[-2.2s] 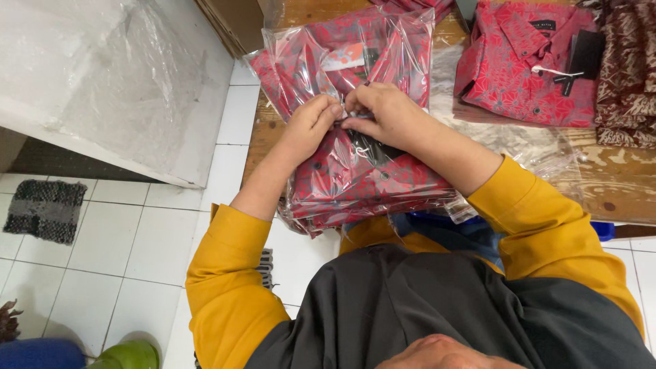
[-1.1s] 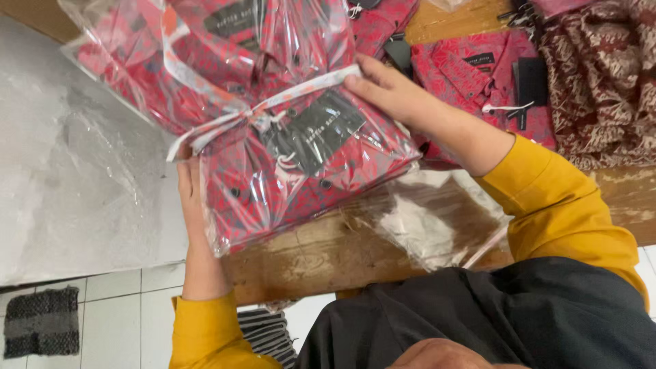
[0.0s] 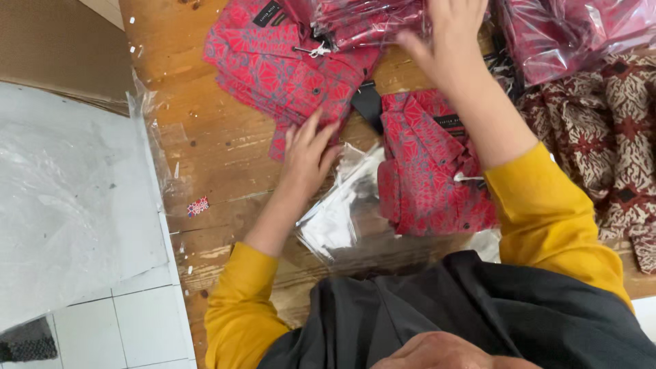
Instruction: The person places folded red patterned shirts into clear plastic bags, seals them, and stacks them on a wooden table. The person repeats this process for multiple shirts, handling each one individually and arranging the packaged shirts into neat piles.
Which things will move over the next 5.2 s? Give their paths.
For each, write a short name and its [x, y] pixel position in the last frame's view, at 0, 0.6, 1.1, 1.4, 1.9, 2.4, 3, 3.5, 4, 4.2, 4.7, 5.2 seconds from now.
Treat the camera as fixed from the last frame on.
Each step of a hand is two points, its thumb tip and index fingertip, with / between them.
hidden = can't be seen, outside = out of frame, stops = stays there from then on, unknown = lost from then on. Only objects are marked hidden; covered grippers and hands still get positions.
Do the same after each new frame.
folded red patterned shirt: [436, 164] [490, 178] [485, 171] [491, 168] [482, 178] [481, 217] [295, 351] outside outside outside outside [404, 325]
clear plastic bag: [359, 215] [359, 215] [359, 215] [359, 215] [359, 215] [359, 215] [414, 218] [427, 234] [398, 233] [407, 237] [409, 216] [402, 218]
left hand: [338, 149]/[333, 122] [433, 206]/[405, 173] [394, 187]/[402, 170] [427, 189]/[430, 165] [430, 176]/[408, 158] [459, 218]/[443, 173] [300, 364]/[263, 344] outside outside outside outside/[415, 356] [390, 323]/[382, 292]
right hand: [406, 79]/[418, 31] [536, 232]/[563, 221] [547, 214]/[559, 214] [547, 213]/[559, 214] [546, 224]/[557, 223] [447, 293]/[443, 285] [452, 288]/[452, 275] [478, 300]/[473, 281] [494, 321]/[502, 288] [547, 285]/[550, 274] [495, 308]/[485, 280] [432, 361]/[416, 346]

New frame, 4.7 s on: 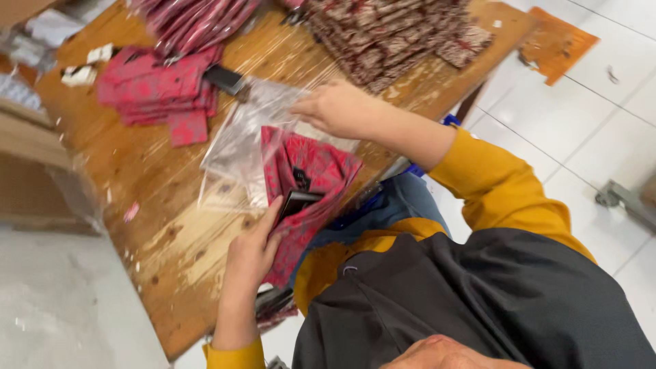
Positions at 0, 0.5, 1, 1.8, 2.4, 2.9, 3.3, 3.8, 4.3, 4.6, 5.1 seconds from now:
folded red patterned shirt: [299, 195] [267, 174] [285, 185] [305, 206] [243, 164] [269, 177] [307, 145] [294, 146] [298, 153] [304, 156] [307, 154]
clear plastic bag: [264, 133] [259, 143] [269, 145] [271, 153] [261, 161] [271, 177] [306, 153] [295, 152] [299, 159] [305, 163] [307, 158]
left hand: [283, 234]/[279, 198] [274, 204]/[251, 179] [292, 191]/[273, 183] [248, 243]/[250, 240] [147, 197]/[158, 195] [261, 269]/[253, 259] [308, 235]/[305, 225] [305, 231]/[301, 225] [296, 232]/[298, 228] [319, 295]/[321, 287] [273, 240]/[270, 235]
right hand: [299, 128]/[286, 115] [287, 190]/[264, 180] [318, 172]/[313, 163] [339, 169]/[337, 164] [314, 95]/[310, 95] [150, 117]/[140, 97] [290, 209]/[276, 180] [304, 205]/[286, 180] [305, 207]/[287, 181] [307, 203]/[287, 176] [366, 185]/[365, 181]

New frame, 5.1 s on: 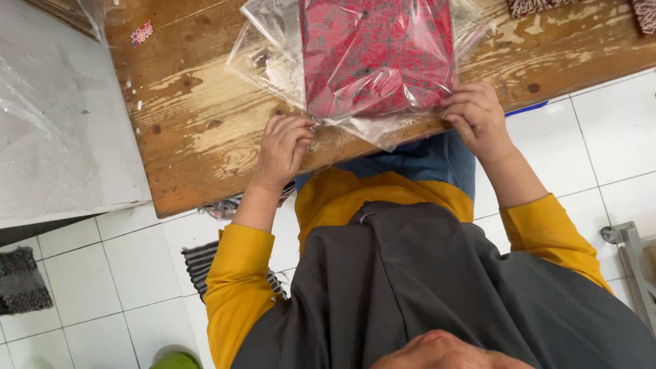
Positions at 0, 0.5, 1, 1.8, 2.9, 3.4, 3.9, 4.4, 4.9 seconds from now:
folded red patterned shirt: [379, 51] [366, 45] [375, 50] [173, 72] stops
clear plastic bag: [379, 56] [366, 50] [375, 53] [173, 72] stops
folded red patterned shirt: outside outside outside outside [302, 29] [308, 60] [306, 66] [249, 94] [394, 145]
clear plastic bag: [282, 31] [282, 31] [282, 31] [282, 31] [282, 31] [282, 31] [282, 31] [361, 30] [346, 27]
left hand: [314, 145]/[312, 138] [311, 148]/[308, 140] [301, 112]/[287, 99] [151, 50]/[103, 30] [275, 124]/[273, 91] [275, 93]/[245, 79] [301, 91]/[290, 79] [264, 132]/[255, 132] [336, 183]/[330, 174]
right hand: [442, 118]/[444, 113] [448, 97]/[447, 102] [445, 82]/[466, 54] [356, 98]/[349, 67] [399, 39]/[382, 32] [390, 70]/[390, 66] [342, 107]/[336, 98] [414, 69]/[410, 59] outside

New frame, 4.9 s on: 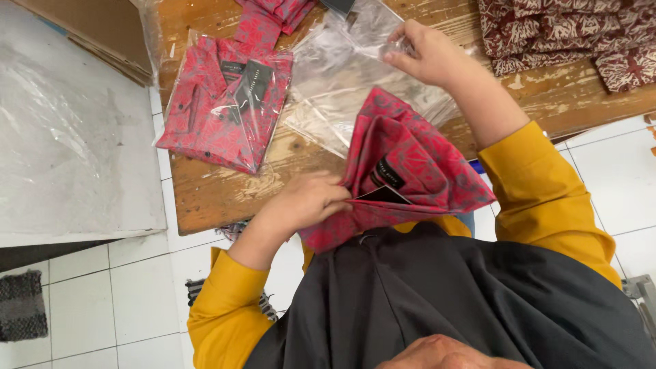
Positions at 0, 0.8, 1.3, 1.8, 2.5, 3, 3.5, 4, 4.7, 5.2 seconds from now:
folded red patterned shirt: [400, 174] [436, 181] [360, 136] [354, 113] [381, 171] [366, 124] [352, 129] [365, 87] [365, 95] [367, 102]
clear plastic bag: [364, 82] [363, 87] [370, 90] [354, 72] [375, 126] [367, 114] [353, 128] [366, 96] [367, 104] [369, 110]
left hand: [345, 210]/[340, 202] [377, 196]/[371, 190] [337, 168]/[327, 165] [345, 151]/[340, 137] [332, 220]/[325, 209] [245, 88]/[247, 85] [344, 212]/[343, 198] [351, 183]/[351, 175] [336, 174]/[345, 163] [354, 230]/[357, 230]
right hand: [394, 61]/[399, 41] [420, 27]/[415, 20] [422, 77]/[408, 63] [403, 121]/[390, 105] [442, 191]/[443, 191] [494, 33]/[500, 38] [294, 46]/[294, 31] [362, 151]/[352, 120] [370, 152]/[361, 117] [371, 152]/[362, 118]

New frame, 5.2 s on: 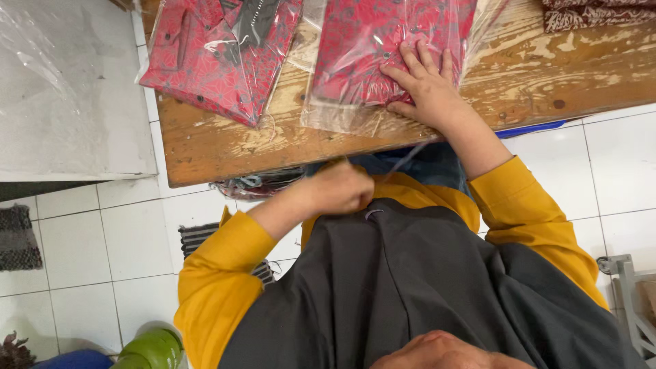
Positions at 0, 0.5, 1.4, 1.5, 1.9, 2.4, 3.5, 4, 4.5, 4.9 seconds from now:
folded red patterned shirt: [395, 49] [394, 50] [400, 47] [400, 47] [395, 50] [397, 44] [393, 48] [396, 44] [411, 41] outside
clear plastic bag: [393, 59] [395, 55] [401, 50] [400, 50] [395, 52] [398, 46] [394, 50] [396, 46] [412, 43] outside
left hand: [361, 197]/[366, 198] [323, 145]/[322, 133] [313, 103]/[308, 92] [344, 113]/[336, 96] [132, 172]/[124, 167] [283, 153]/[271, 136] [276, 142]/[279, 128] [377, 220]/[385, 214] [364, 182]/[372, 174] [264, 148]/[256, 81]
right hand: [389, 112]/[384, 69] [449, 138]/[450, 135] [463, 108]/[501, 71] [466, 107]/[500, 67] [462, 104]/[497, 62] [467, 99]/[497, 63] [461, 98]/[489, 63] [465, 96]/[494, 60] [499, 61]/[523, 37] [345, 75]/[350, 35]

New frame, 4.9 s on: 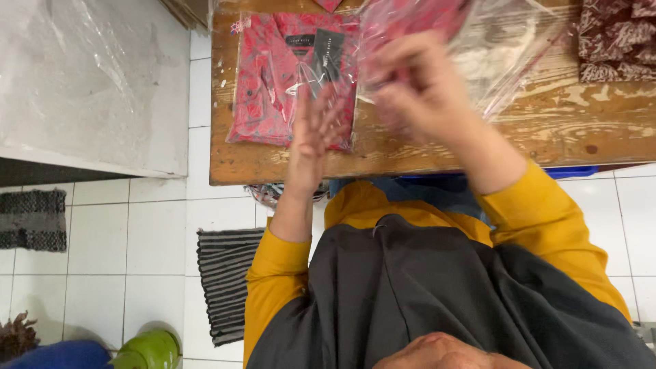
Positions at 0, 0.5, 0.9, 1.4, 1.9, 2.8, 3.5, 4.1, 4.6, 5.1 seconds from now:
folded red patterned shirt: [415, 36] [285, 73] [297, 61] stops
clear plastic bag: [415, 36] [285, 73] [297, 61] stops
folded red patterned shirt: hidden outside outside outside [441, 63] [439, 74] [383, 80] [399, 154] [452, 189] [473, 200]
clear plastic bag: [497, 51] [497, 51] [497, 51] [497, 51] [497, 51] [497, 51] [502, 72] [454, 70] [452, 81] [463, 73]
left hand: [302, 153]/[303, 96] [233, 105]/[216, 96] outside outside [440, 161]/[467, 153] [379, 105]/[355, 79] [375, 106]/[364, 99] [344, 191]/[357, 180] [392, 200]/[396, 197] [415, 200]/[415, 198]
right hand: [383, 98]/[392, 65] [419, 117]/[420, 80] [416, 91]/[420, 72] [447, 57]/[437, 49] [506, 105]/[492, 93] [495, 113]/[495, 96] [475, 111]/[473, 101] [478, 109]/[478, 108] [482, 94]/[483, 77] [480, 94]/[479, 83]

